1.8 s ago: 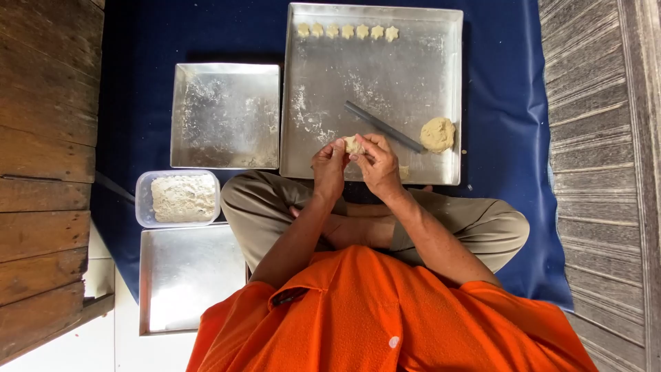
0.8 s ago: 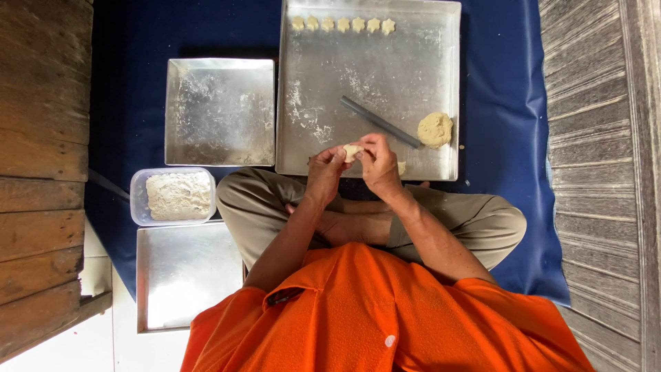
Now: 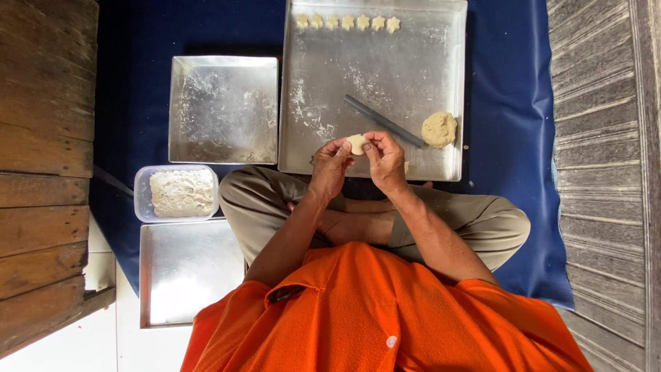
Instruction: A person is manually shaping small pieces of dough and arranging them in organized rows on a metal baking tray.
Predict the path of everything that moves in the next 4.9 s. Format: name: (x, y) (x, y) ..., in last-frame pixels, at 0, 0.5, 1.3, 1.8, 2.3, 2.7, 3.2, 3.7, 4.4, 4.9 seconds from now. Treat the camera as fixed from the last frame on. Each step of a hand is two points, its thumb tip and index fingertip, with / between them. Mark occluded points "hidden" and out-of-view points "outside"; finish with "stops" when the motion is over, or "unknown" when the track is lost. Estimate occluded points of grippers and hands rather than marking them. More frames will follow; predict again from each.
small piece of dough: (356, 144) (359, 141) (359, 140) (356, 148) (354, 144) (351, 163) (354, 164) (362, 153) (359, 148) (357, 143)
left hand: (349, 143)/(351, 139) (349, 145)/(351, 140) (353, 142)/(355, 131) (348, 139)/(356, 145) (347, 148)/(351, 145) (347, 163)/(350, 164) (354, 166)/(351, 162) (330, 145)/(322, 121) (360, 147)/(359, 144) (353, 142)/(353, 141)
right hand: (365, 142)/(364, 136) (363, 144)/(359, 133) (358, 148)/(369, 154) (351, 159)/(355, 136) (364, 143)/(357, 143) (358, 161)/(353, 161) (354, 160)/(356, 150) (365, 148)/(364, 149) (363, 142)/(365, 136) (356, 147)/(358, 135)

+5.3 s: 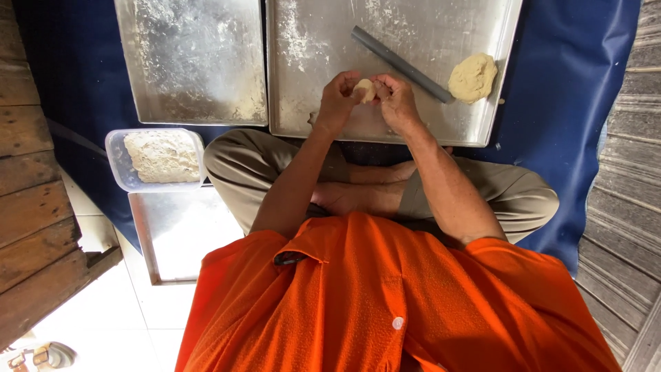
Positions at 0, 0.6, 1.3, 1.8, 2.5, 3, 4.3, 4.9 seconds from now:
dark gray rolling pin: (403, 65) (391, 68) (366, 92) (367, 92) (368, 97) (366, 98) (367, 102) (369, 106)
left hand: (362, 88)/(360, 76) (363, 117)/(359, 90) (342, 96)/(336, 69) (343, 93)/(337, 66) (315, 116)/(344, 85) (338, 119)/(334, 89) (345, 116)/(346, 80) (341, 119)/(355, 89)
right hand: (375, 85)/(367, 83) (400, 81)/(397, 62) (373, 98)/(373, 75) (373, 94)/(371, 69) (366, 117)/(375, 83) (365, 119)/(372, 84) (365, 127)/(372, 92) (372, 127)/(375, 94)

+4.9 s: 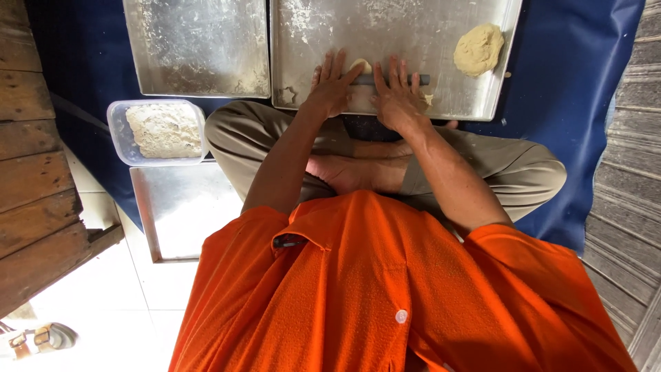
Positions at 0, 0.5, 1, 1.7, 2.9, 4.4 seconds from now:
dark gray rolling pin: (373, 80) (369, 80) (369, 61) (368, 78) (453, 13) (372, 63)
left hand: (344, 95)/(358, 64) (340, 79)/(344, 55) (341, 45)/(338, 16) (348, 71)/(343, 46) (358, 63)/(356, 61) (344, 55)/(338, 29)
right hand: (376, 101)/(379, 66) (396, 94)/(377, 68) (383, 57)/(383, 23) (374, 77)/(376, 55) (445, 33)/(449, 21) (381, 52)/(383, 27)

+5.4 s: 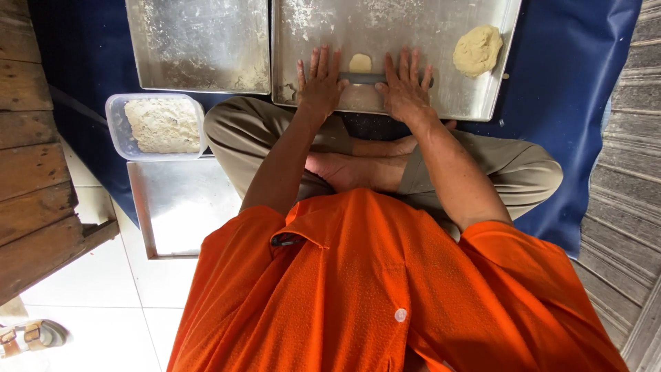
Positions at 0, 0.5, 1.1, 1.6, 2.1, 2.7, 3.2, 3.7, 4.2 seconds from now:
small piece of dough: (359, 69) (359, 69) (363, 74) (365, 77) (370, 71) (343, 38) (330, 16) stops
dark gray rolling pin: (375, 79) (373, 94) (381, 96) stops
left hand: (345, 81)/(335, 51) (348, 78)/(347, 63) (358, 66)/(360, 63) (361, 73)/(365, 68) (364, 78)/(365, 56) (306, 62)/(302, 49) (317, 67)/(317, 56) (318, 72)/(320, 63) (278, 64)/(287, 54)
right hand: (381, 84)/(391, 56) (388, 99)/(389, 83) (426, 83)/(424, 75) (428, 83)/(426, 74) (372, 77)/(372, 72) (349, 40)/(346, 36) (420, 85)/(421, 80) (443, 97)/(439, 88) (480, 97)/(476, 92)

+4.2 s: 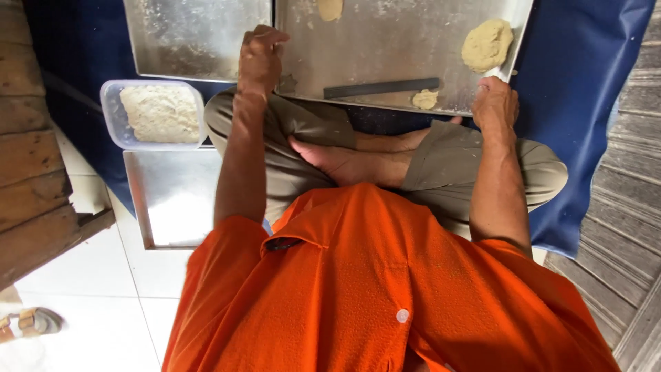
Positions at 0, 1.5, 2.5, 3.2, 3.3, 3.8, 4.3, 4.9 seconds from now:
star-shaped metal cookie cutter: (287, 83) hidden outside outside outside outside stops
left hand: (277, 51)/(287, 40) (304, 32)/(305, 22) outside outside/(317, 0) outside/(318, 1) (325, 1)/(317, 3) (324, 12)/outside (328, 14)/(332, 2)
right hand: (483, 93)/(479, 87) (347, 15)/outside outside outside outside outside outside outside

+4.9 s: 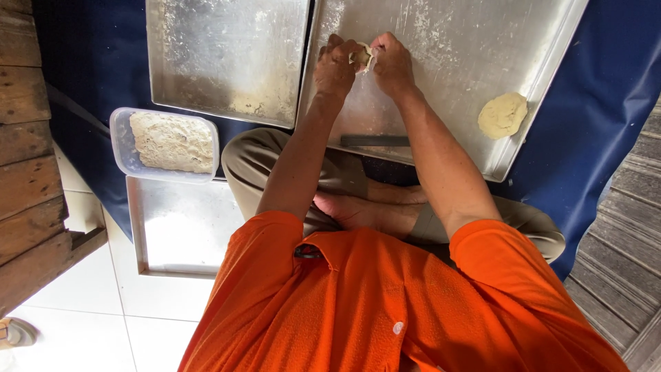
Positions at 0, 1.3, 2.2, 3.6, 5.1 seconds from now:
small piece of dough: (364, 59) (359, 56) (356, 70) (377, 114) (344, 137)
star-shaped metal cookie cutter: (362, 59) (360, 55) (357, 67) (378, 112) (375, 118)
left hand: (354, 64)/(360, 54) (366, 71)/(359, 45) (341, 81)/(336, 39) (368, 102)/(375, 103) (331, 140)/(336, 138)
right hand: (376, 50)/(373, 52) (369, 69)/(364, 40) (365, 72)/(359, 72) (391, 123)/(388, 105) (385, 127)/(375, 107)

